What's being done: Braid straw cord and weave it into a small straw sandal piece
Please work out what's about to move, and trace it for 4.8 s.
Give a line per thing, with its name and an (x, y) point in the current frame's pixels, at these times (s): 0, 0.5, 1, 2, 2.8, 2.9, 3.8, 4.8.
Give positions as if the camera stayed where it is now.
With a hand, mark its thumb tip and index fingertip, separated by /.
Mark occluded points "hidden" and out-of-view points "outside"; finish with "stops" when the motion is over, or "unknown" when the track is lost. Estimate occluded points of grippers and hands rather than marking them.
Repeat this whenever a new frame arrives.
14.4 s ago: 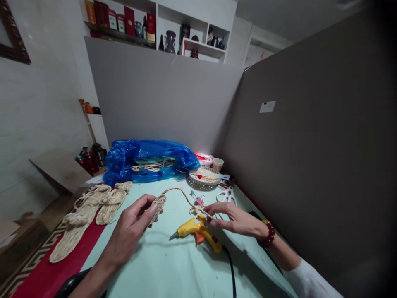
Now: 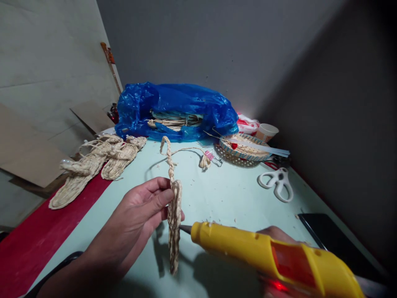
small woven straw sole with braided cord: (174, 223) (177, 227) (173, 219) (193, 275) (171, 231) (169, 231) (164, 232) (166, 234)
yellow hot glue gun: hidden hidden (259, 200) (243, 214) stops
left hand: (176, 188)/(177, 185) (180, 192)/(182, 187) (179, 189)/(175, 187) (209, 236)/(209, 241) (188, 204)/(182, 190) (187, 201)/(183, 188) (182, 202)/(181, 189) (179, 204)/(176, 193)

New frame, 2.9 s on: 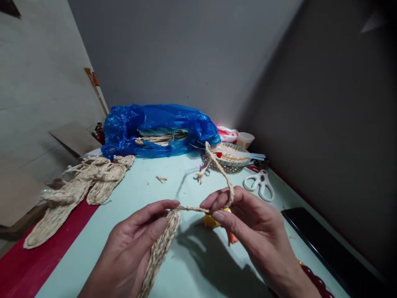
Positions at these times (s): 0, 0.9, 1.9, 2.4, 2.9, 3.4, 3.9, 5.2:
small woven straw sole with braided cord: (161, 247) (157, 250) (159, 252) (157, 249) (160, 251) (162, 254) (165, 257) (169, 254)
left hand: (177, 214)/(173, 202) (173, 216)/(172, 204) (170, 218)/(167, 208) (168, 217)/(166, 202) (171, 218)/(168, 207) (174, 219)/(169, 209) (174, 213)/(174, 213) (172, 214)/(175, 208)
right hand: (213, 209)/(214, 211) (195, 257)/(187, 260) (181, 259)/(170, 253) (175, 263)/(165, 252) (180, 251)/(171, 246) (179, 253)/(176, 251) (177, 250)/(175, 253) (187, 229)/(184, 234)

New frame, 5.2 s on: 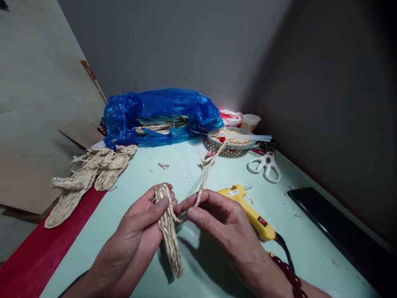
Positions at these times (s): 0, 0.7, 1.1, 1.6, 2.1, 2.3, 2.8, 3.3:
small woven straw sole with braided cord: (168, 229) (174, 229) (173, 230) (189, 214) (196, 233) (197, 236) (200, 252) (197, 244)
left hand: (172, 195)/(174, 189) (175, 201)/(174, 189) (178, 204)/(175, 190) (178, 195)/(168, 174) (190, 200)/(189, 206) (191, 204)/(191, 208) (196, 212)/(199, 212) (194, 207)/(193, 216)
right hand: (184, 206)/(181, 211) (185, 202)/(186, 217) (182, 205)/(185, 221) (197, 190)/(198, 205) (195, 191)/(199, 210) (192, 194)/(198, 212) (190, 199)/(199, 214) (209, 189)/(213, 211)

